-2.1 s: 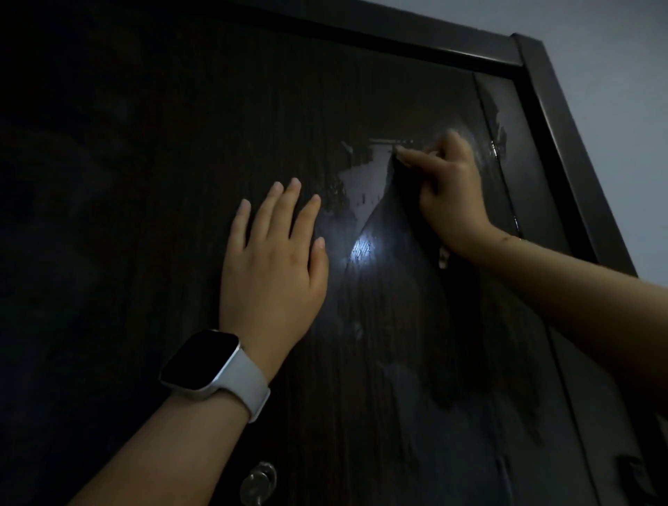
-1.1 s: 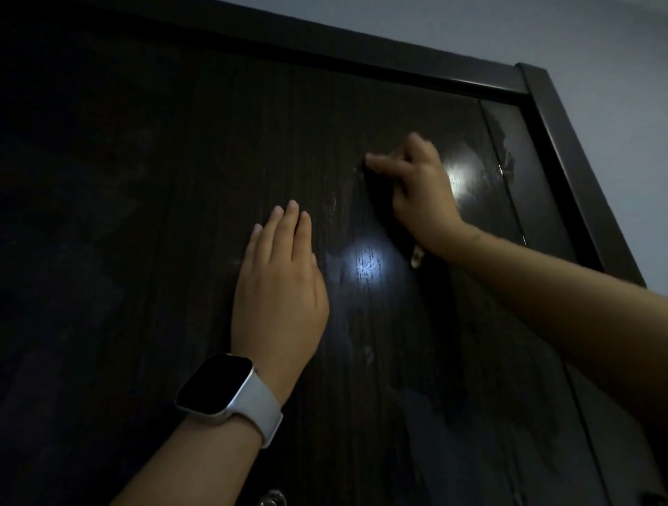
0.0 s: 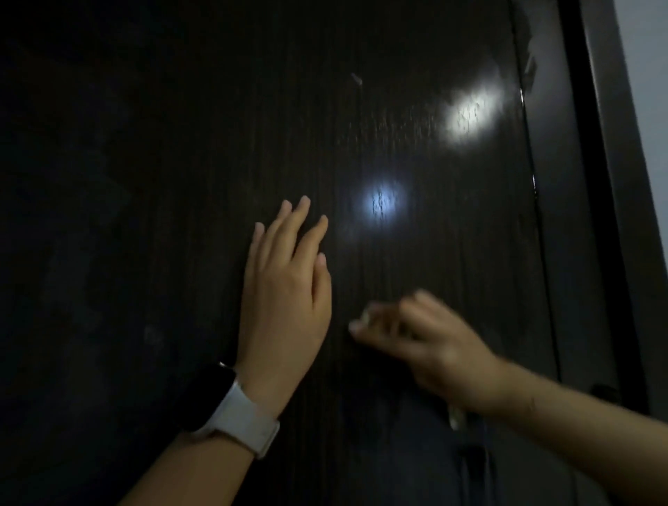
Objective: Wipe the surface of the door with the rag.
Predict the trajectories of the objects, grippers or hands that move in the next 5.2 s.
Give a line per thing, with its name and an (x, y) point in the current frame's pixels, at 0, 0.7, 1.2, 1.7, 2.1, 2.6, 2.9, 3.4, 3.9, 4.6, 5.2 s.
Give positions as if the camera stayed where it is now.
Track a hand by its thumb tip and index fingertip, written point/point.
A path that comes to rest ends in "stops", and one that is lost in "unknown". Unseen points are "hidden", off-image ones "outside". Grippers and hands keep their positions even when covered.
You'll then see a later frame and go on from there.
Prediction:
checkered rag: (391, 332) (498, 394) (510, 454) (523, 492) outside outside (550, 357) (577, 459) outside outside outside
left hand: (318, 251)/(321, 213) (380, 335)/(369, 286) (386, 343)/(372, 293) (400, 363)/(389, 310) (435, 413)/(423, 358) (434, 412)/(420, 359) (434, 412)/(420, 359) (434, 412)/(422, 360) outside/(417, 491) stops
right hand: (390, 325)/(354, 309) (479, 301)/(453, 280) (509, 467)/(480, 434) (492, 495)/(481, 457) (496, 467)/(495, 451) outside/(506, 497) (531, 317)/(530, 313) (552, 401)/(546, 392) outside (501, 467)/(502, 462) outside

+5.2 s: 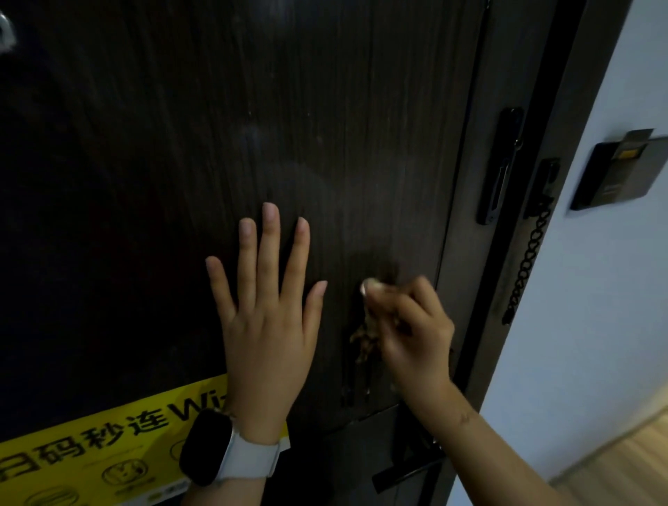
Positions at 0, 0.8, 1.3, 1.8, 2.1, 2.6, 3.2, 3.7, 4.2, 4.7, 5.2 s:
checkered rag: (368, 326) (401, 338) (366, 384) (369, 411) (312, 464) (386, 429) (356, 457) (344, 433) (401, 369) (407, 387) (413, 339)
left hand: (319, 277)/(293, 218) (286, 368)/(241, 312) (283, 373)/(243, 316) (284, 377)/(243, 317) (284, 378)/(243, 318) (284, 376)/(242, 319) (283, 377)/(243, 319) (284, 376)/(242, 319) (283, 379)/(242, 318) (282, 378)/(242, 317) (273, 380)/(237, 318)
right hand: (375, 295)/(373, 286) (406, 324)/(404, 316) (369, 392)/(362, 378) (368, 417)/(367, 409) (316, 450)/(307, 436) (396, 414)/(393, 423) (366, 437)/(364, 433) (351, 433)/(348, 423) (415, 359)/(419, 337) (428, 377)/(423, 360) (427, 313)/(427, 304)

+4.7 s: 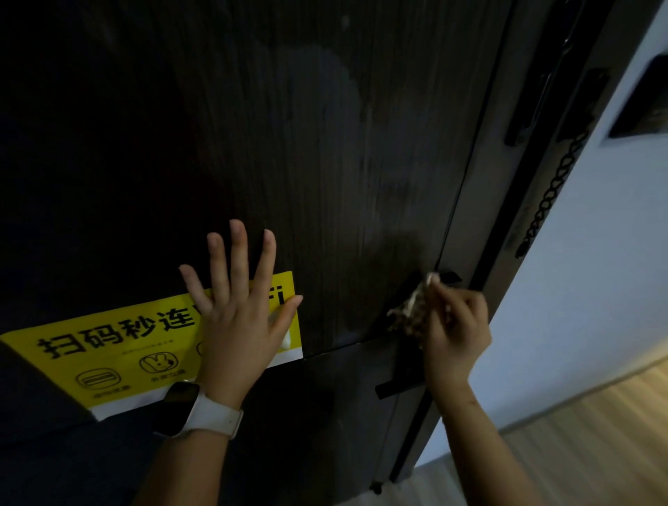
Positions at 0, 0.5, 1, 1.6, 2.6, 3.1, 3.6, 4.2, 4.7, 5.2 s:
checkered rag: (415, 308) (425, 264) (363, 217) (354, 112) (234, 75) (296, 307) (396, 408) (486, 226) hidden hidden
left hand: (298, 291)/(262, 227) (290, 290)/(257, 228) (261, 290)/(206, 225) (260, 291)/(190, 227) (227, 297)/(150, 226) (181, 318)/(163, 267) (380, 408)/(385, 392) (463, 177)/(478, 165) unknown
right hand: (436, 299)/(433, 284) (441, 239)/(443, 230) (368, 213)/(364, 194) (375, 56)/(362, 13) (221, 11)/outside (291, 274)/(270, 259) (420, 351)/(412, 325) (582, 150)/(576, 126) outside outside

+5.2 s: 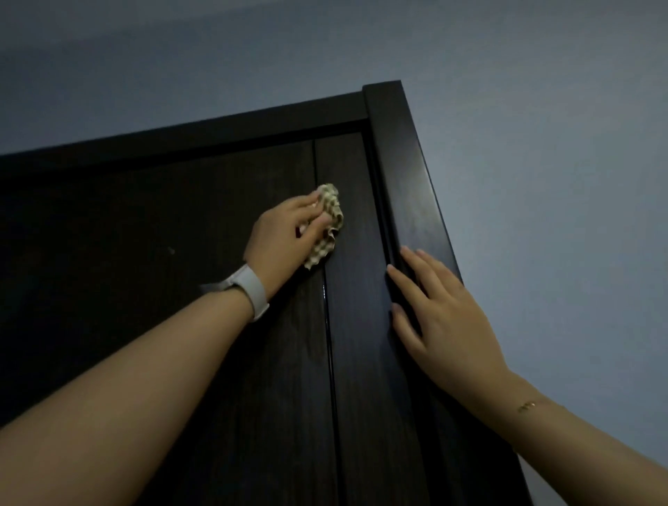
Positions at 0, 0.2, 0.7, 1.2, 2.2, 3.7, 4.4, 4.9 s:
checkered rag: (325, 221) (349, 246) (343, 149) (354, 196) (387, 431) (416, 461) outside outside
left hand: (327, 217)/(324, 206) (353, 266)/(334, 262) (331, 155)/(338, 143) (336, 206)/(345, 197) (367, 457)/(392, 423) (390, 483)/(415, 455) outside outside
right hand: (395, 303)/(393, 268) (393, 304)/(389, 274) (394, 306)/(388, 280) (392, 308)/(390, 280) (427, 355)/(428, 311) (462, 486)/(454, 421) outside outside

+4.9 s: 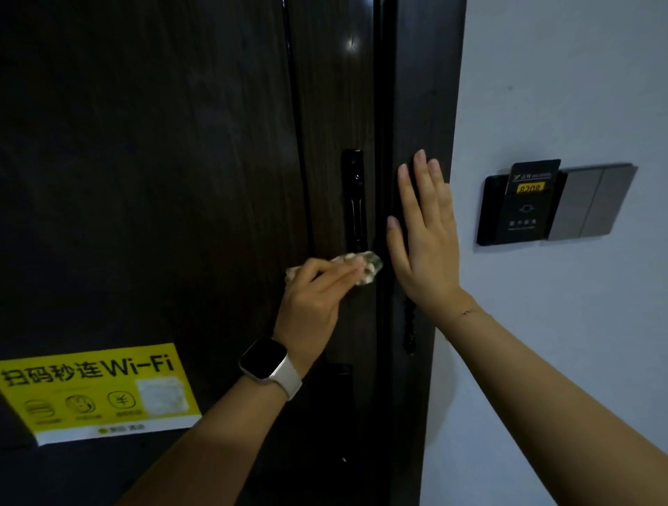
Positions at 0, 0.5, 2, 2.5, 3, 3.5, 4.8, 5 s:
checkered rag: (355, 267) (369, 347) outside outside outside outside outside outside
left hand: (345, 279)/(356, 260) (354, 351)/(374, 346) outside outside outside outside outside outside
right hand: (395, 211)/(408, 166) (393, 281)/(407, 241) (311, 494)/(308, 458) outside outside outside outside/(67, 499) outside/(69, 499)

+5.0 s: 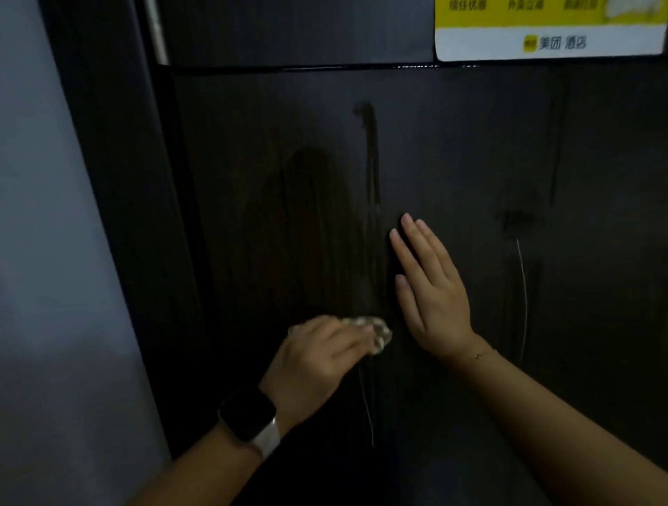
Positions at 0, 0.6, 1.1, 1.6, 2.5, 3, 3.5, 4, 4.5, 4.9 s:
checkered rag: (365, 333) (373, 348) (379, 231) (307, 203) (222, 89) (283, 366) (324, 293) (357, 215) (393, 187) (397, 404)
left hand: (363, 335)/(373, 332) (367, 347)/(378, 348) (359, 237)/(380, 234) (284, 217)/(307, 206) (207, 115)/(221, 99) (274, 378)/(290, 366) (306, 306)/(325, 299) (345, 233)/(358, 225) (377, 203)/(388, 196) (383, 406)/(399, 404)
right hand: (398, 269)/(399, 229) (408, 263)/(413, 223) (402, 266)/(411, 223) (376, 230)/(377, 177) (351, 227)/(347, 181) (383, 317)/(380, 275) (398, 317)/(403, 271) (416, 329)/(423, 289) (425, 329)/(429, 290) (429, 393)/(432, 350)

